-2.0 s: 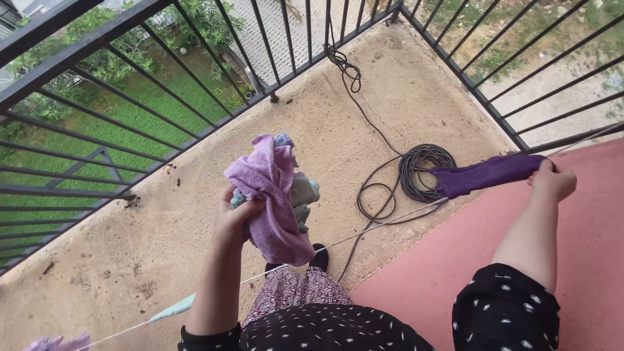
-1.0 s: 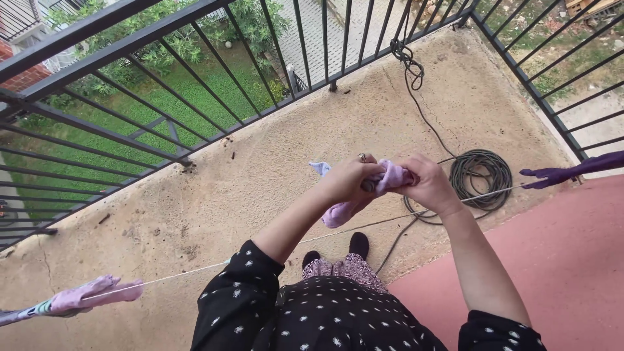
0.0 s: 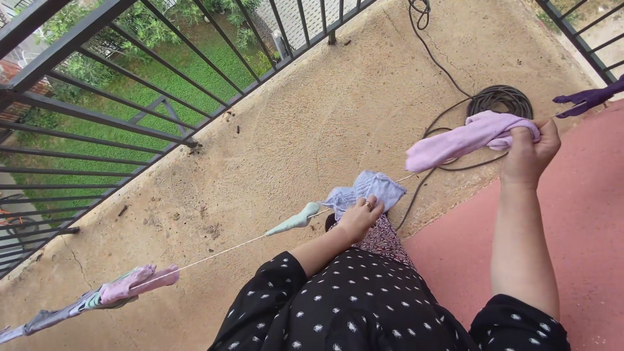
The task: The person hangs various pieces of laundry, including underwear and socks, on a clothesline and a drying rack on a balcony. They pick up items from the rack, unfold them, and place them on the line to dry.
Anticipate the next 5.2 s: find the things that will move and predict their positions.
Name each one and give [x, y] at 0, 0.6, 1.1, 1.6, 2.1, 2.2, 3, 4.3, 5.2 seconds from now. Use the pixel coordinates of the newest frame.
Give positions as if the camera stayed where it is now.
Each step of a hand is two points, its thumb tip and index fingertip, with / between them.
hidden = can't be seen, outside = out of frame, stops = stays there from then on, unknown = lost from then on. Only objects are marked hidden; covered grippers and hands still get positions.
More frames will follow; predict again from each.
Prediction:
light pink-lilac underwear: [470, 138] [465, 144] [457, 150] [444, 145] [467, 127] [473, 126] [470, 94] [483, 94] [477, 136]
light blue ribbed underwear: [366, 193] [353, 177] [359, 182] [361, 188] stops
left hand: [364, 221]/[383, 204] [375, 210]/[371, 188] [357, 193]/[349, 179] [419, 164]/[406, 131] [485, 108]/[493, 82] [503, 115]/[498, 96] [434, 96]/[430, 94] [450, 94]/[449, 93] [387, 186]/[389, 182]
right hand: [518, 128]/[525, 135] [501, 139]/[512, 132] [494, 139]/[495, 129] [476, 140]/[472, 110] [497, 103]/[510, 87] [502, 92]/[518, 81] [569, 52]/[560, 47] [550, 87]/[558, 82] [500, 169]/[496, 165]

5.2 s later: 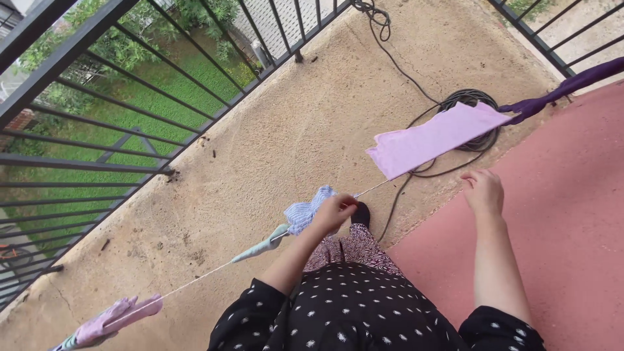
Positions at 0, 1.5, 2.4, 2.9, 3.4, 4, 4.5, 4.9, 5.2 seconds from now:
light blue ribbed underwear: [306, 211] [295, 223] [227, 264] [144, 288] [141, 294] [54, 336] [149, 314] [52, 310] [97, 317]
teal green underwear: hidden hidden hidden [107, 228] [146, 223] [201, 217] [189, 235] [178, 271] [179, 279]
lavender underwear: hidden hidden hidden [157, 222] [184, 222] [162, 253] [183, 260] [151, 284] [157, 269]
left hand: [354, 209]/[356, 204] [294, 228]/[290, 226] [231, 236]/[248, 225] [186, 264]/[177, 241] [154, 263]/[145, 255] [142, 272]/[129, 229] [168, 236]/[165, 222] [157, 256]/[158, 246] [165, 243]/[173, 235]
right hand: [465, 181]/[461, 177] [310, 220]/[316, 200] [253, 259]/[257, 222] [158, 262]/[169, 229] [177, 245]/[182, 226] [178, 252]/[165, 251] [192, 245]/[188, 224] [217, 247]/[214, 209] [204, 244]/[205, 242]

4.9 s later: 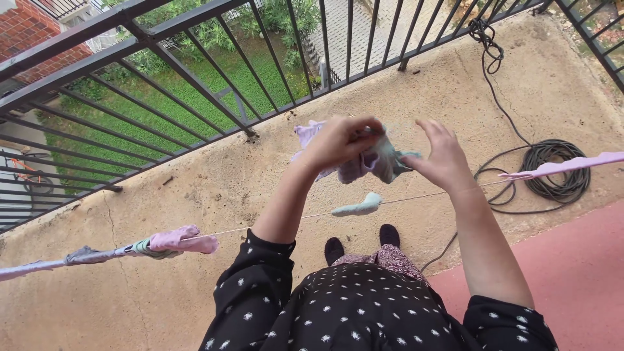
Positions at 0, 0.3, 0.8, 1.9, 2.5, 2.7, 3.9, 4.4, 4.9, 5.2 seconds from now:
light blue ribbed underwear: [310, 141] [343, 161] [362, 104] [347, 205] [352, 182] [367, 175] [386, 190] [353, 152] [270, 195] [262, 212]
teal green underwear: [390, 159] [372, 174] [500, 141] [414, 190] [476, 192] [464, 178] [461, 181] [472, 188] stops
lavender underwear: [355, 166] [369, 152] [412, 146] hidden [376, 211] [378, 208] [397, 181] [363, 131] [277, 168] [272, 184]
small pale mint sock: [357, 206] [357, 206] [357, 206] [357, 206] [357, 206] [357, 206] hidden [366, 203] [364, 201] [305, 236]
left hand: [377, 139]/[382, 131] [393, 128]/[405, 122] [430, 95]/[428, 94] [388, 210]/[374, 204] [384, 197]/[379, 190] [412, 194]/[401, 192] [404, 168]/[394, 168] [352, 122]/[341, 122] [271, 165]/[263, 154] [269, 187]/[262, 173]
right hand: [401, 160]/[411, 125] [399, 150]/[404, 148] [553, 168]/[572, 162] [446, 203]/[451, 202] [509, 173]/[510, 168] [497, 172]/[500, 162] [511, 181]/[519, 178] [371, 216]/[367, 203] [398, 202]/[396, 200] [354, 195]/[354, 183]

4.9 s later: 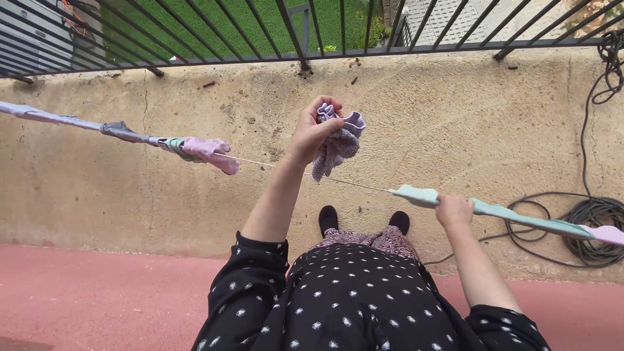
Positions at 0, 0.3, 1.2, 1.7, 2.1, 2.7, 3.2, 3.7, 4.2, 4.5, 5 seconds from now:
light blue ribbed underwear: [330, 154] [292, 180] [265, 184] [249, 158] [259, 202] [278, 198] [291, 185] [278, 180] [220, 154] [228, 136] [249, 187]
lavender underwear: [348, 129] [341, 145] [351, 149] [359, 145] [353, 192] [354, 183] [359, 194] stops
small pale mint sock: [417, 196] [376, 227] stops
left hand: [344, 123]/[339, 107] [335, 147]/[334, 129] [329, 134]/[327, 126] [307, 136]/[314, 133] [296, 192]/[304, 190] [314, 193]/[315, 188] [311, 156]/[318, 140] [304, 161]/[294, 114] [250, 132]/[250, 121] [230, 124]/[230, 123] [253, 191]/[256, 189]
right hand: [437, 204]/[435, 201] [405, 184]/[411, 172] [380, 140]/[386, 138] [416, 148]/[400, 139] [407, 214]/[389, 208] [381, 209]/[378, 200] [384, 185]/[384, 182] [321, 153]/[315, 149] [321, 137]/[315, 131] [324, 123]/[321, 120] [324, 205]/[319, 204]

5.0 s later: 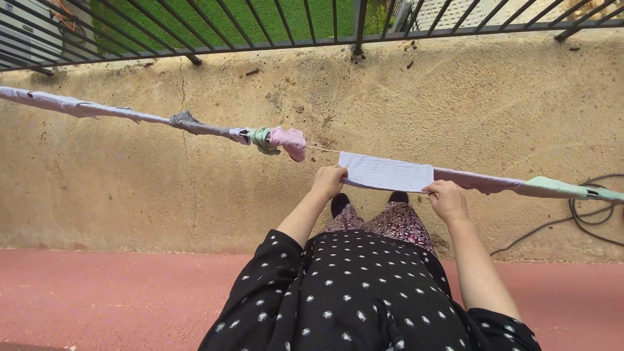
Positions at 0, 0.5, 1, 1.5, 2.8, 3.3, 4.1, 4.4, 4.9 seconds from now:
light blue ribbed underwear: [386, 173] [380, 160] stops
pink underwear: [289, 141] [289, 141] [289, 141] [287, 145] [258, 147] [259, 179] [277, 37] [276, 90] [278, 162]
left hand: [342, 180]/[345, 178] [332, 192]/[334, 189] [299, 175]/[300, 171] [268, 172]/[269, 168] [289, 162]/[281, 146] [240, 167]/[226, 159] [181, 25]/[191, 13] [242, 111]/[249, 106] [248, 183]/[256, 179]
right hand: [430, 192]/[424, 191] [415, 201]/[409, 200] [367, 158]/[360, 155] [305, 137]/[323, 140] [291, 151]/[298, 142] [333, 133]/[330, 129] outside [359, 97]/[357, 96] [331, 188]/[330, 184]

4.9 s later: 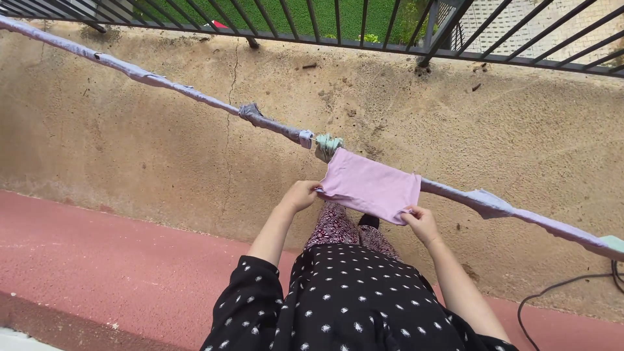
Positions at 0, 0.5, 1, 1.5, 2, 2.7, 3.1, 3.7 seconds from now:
pink underwear: [371, 185] [386, 163] stops
mint green underwear: [327, 146] [327, 146] [330, 138] [320, 130] [361, 162] [499, 253] [492, 230] [597, 284]
left hand: [315, 193]/[324, 190] [332, 205]/[337, 199] [295, 188]/[297, 182] [296, 162]/[299, 158] [355, 149]/[355, 146] [462, 222]/[463, 229] [462, 221]/[479, 204] [548, 227]/[570, 197]
right hand: [401, 214]/[400, 210] [368, 191]/[367, 189] [336, 137]/[348, 144] [326, 144]/[329, 139] [365, 184]/[374, 177] [459, 248]/[481, 236] [471, 245]/[493, 237] [598, 327]/[608, 320]

